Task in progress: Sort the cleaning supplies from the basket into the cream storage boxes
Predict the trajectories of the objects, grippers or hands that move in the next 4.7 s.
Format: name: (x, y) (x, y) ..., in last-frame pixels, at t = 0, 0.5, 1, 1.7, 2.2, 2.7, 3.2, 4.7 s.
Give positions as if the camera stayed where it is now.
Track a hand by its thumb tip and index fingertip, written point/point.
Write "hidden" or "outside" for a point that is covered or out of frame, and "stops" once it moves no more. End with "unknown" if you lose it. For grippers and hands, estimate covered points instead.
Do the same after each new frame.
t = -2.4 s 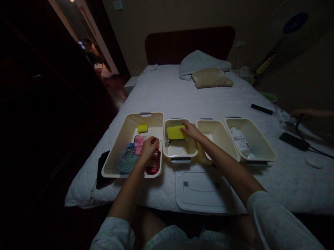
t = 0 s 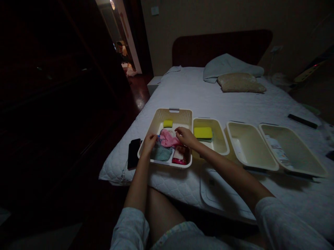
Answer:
grey-green cloth: (162, 153) (162, 153) (159, 155) (172, 137) (210, 131) (229, 147) (232, 150) (234, 152)
left hand: (157, 136)/(158, 138) (154, 137)/(156, 139) (154, 137)/(156, 138) (154, 133)/(157, 137) (197, 136)/(196, 134) (213, 138)/(205, 138) (217, 138)/(208, 138) (216, 149)/(217, 147)
right hand: (177, 133)/(175, 131) (162, 144)/(160, 140) (158, 149)/(154, 148) (174, 135)/(174, 131) (215, 128)/(213, 125) (236, 148)/(231, 144) (236, 144)/(232, 140) (247, 152)/(241, 150)

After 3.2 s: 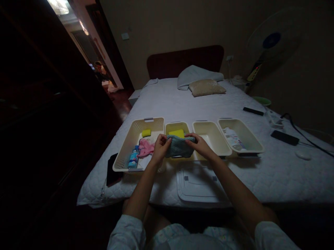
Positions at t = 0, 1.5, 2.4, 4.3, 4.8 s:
grey-green cloth: (181, 146) (185, 147) (190, 145) (204, 135) (203, 136)
left hand: (171, 138)/(166, 140) (173, 147)/(175, 146) (185, 146)/(180, 138) (205, 133)/(206, 135) unknown
right hand: (186, 140)/(186, 137) (196, 145)/(193, 144) (197, 145)/(198, 139) (209, 130)/(207, 131) (207, 133)/(205, 134)

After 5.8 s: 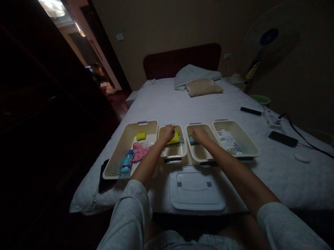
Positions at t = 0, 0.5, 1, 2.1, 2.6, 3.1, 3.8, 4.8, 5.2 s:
pink cloth: (140, 151) (140, 151) (138, 153) (138, 152) (142, 136) (158, 140) (157, 141) (163, 139) (166, 143)
left hand: (173, 131)/(175, 129) (130, 148)/(132, 146) (128, 153)/(130, 151) (129, 156)/(132, 154) (130, 154)/(131, 147) (136, 145)/(138, 141) (146, 136)/(148, 132) (136, 131)/(138, 132) (156, 129)/(158, 130)
right hand: (194, 133)/(192, 133) (148, 142)/(146, 138) (142, 150)/(142, 146) (136, 147)/(135, 148) (137, 127)/(136, 126) (163, 132)/(161, 130) (153, 154)/(159, 142) (179, 124)/(182, 125) (162, 127)/(166, 128)

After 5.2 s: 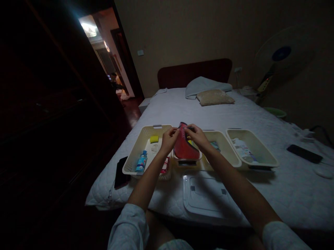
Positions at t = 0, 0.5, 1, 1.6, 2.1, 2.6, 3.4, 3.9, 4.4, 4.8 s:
pink cloth: (184, 144) (185, 146) (182, 140) (188, 143) (187, 141) (192, 143) (190, 142) (190, 144) (188, 145) (192, 144)
left hand: (179, 129)/(180, 131) (185, 133)/(186, 132) (175, 131)/(177, 130) (177, 127)/(177, 127) (183, 135)/(183, 133) (183, 138)/(181, 138) (179, 130)/(181, 130) (182, 134)/(183, 133) (179, 132)/(181, 133) (184, 137)/(184, 138)
right hand: (185, 127)/(187, 129) (187, 127)/(187, 127) (188, 128)/(191, 121) (191, 124)/(189, 123) (192, 132)/(191, 129) (196, 132)/(195, 133) (197, 133)/(198, 127) (199, 130)/(199, 133) (196, 138)/(195, 137) (200, 131)/(200, 134)

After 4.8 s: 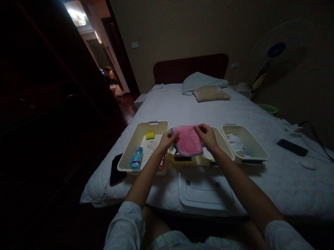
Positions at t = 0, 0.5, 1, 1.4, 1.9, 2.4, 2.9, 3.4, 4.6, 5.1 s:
pink cloth: (187, 140) (185, 139) (184, 139) (188, 136) (189, 141) (191, 142) (199, 142) (236, 141) (232, 137) (233, 136)
left hand: (179, 133)/(179, 134) (179, 134)/(178, 131) (178, 134)/(177, 129) (177, 135)/(172, 131) (180, 140)/(179, 137) (179, 137)/(182, 136) (194, 141)/(190, 136) (231, 140)/(227, 135) (232, 137)/(230, 138) (231, 134)/(231, 135)
right hand: (195, 127)/(195, 130) (196, 126)/(195, 129) (190, 140)/(188, 134) (193, 135)/(192, 130) (197, 140)/(195, 135) (200, 135)/(198, 139) (208, 141)/(208, 138) (251, 139)/(253, 136) (244, 135)/(240, 136) (242, 137)/(240, 137)

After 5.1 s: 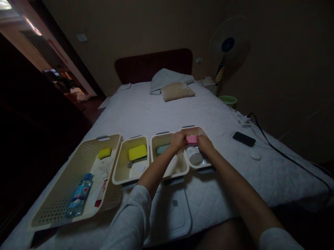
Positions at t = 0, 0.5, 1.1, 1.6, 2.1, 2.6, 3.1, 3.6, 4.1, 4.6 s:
small yellow sponge: (104, 153) (104, 153) (104, 153) (104, 153) (104, 153) (102, 155) (102, 158) (93, 154) (103, 156) (152, 151)
left hand: (186, 140)/(186, 141) (142, 141)/(145, 141) (85, 174)/(88, 169) (82, 174)/(85, 168) (82, 175)/(83, 171) (81, 176)/(82, 172) (82, 175)/(83, 171) (83, 176)/(84, 172) (89, 175)/(92, 170) (102, 165)/(104, 161)
right hand: (197, 141)/(196, 140) (163, 141)/(162, 137) (99, 170)/(101, 164) (90, 175)/(92, 171) (95, 161)/(97, 158) (98, 159)/(98, 154) (98, 159)/(99, 156) (85, 161)/(87, 152) (93, 167)/(92, 153) (144, 162)/(147, 148)

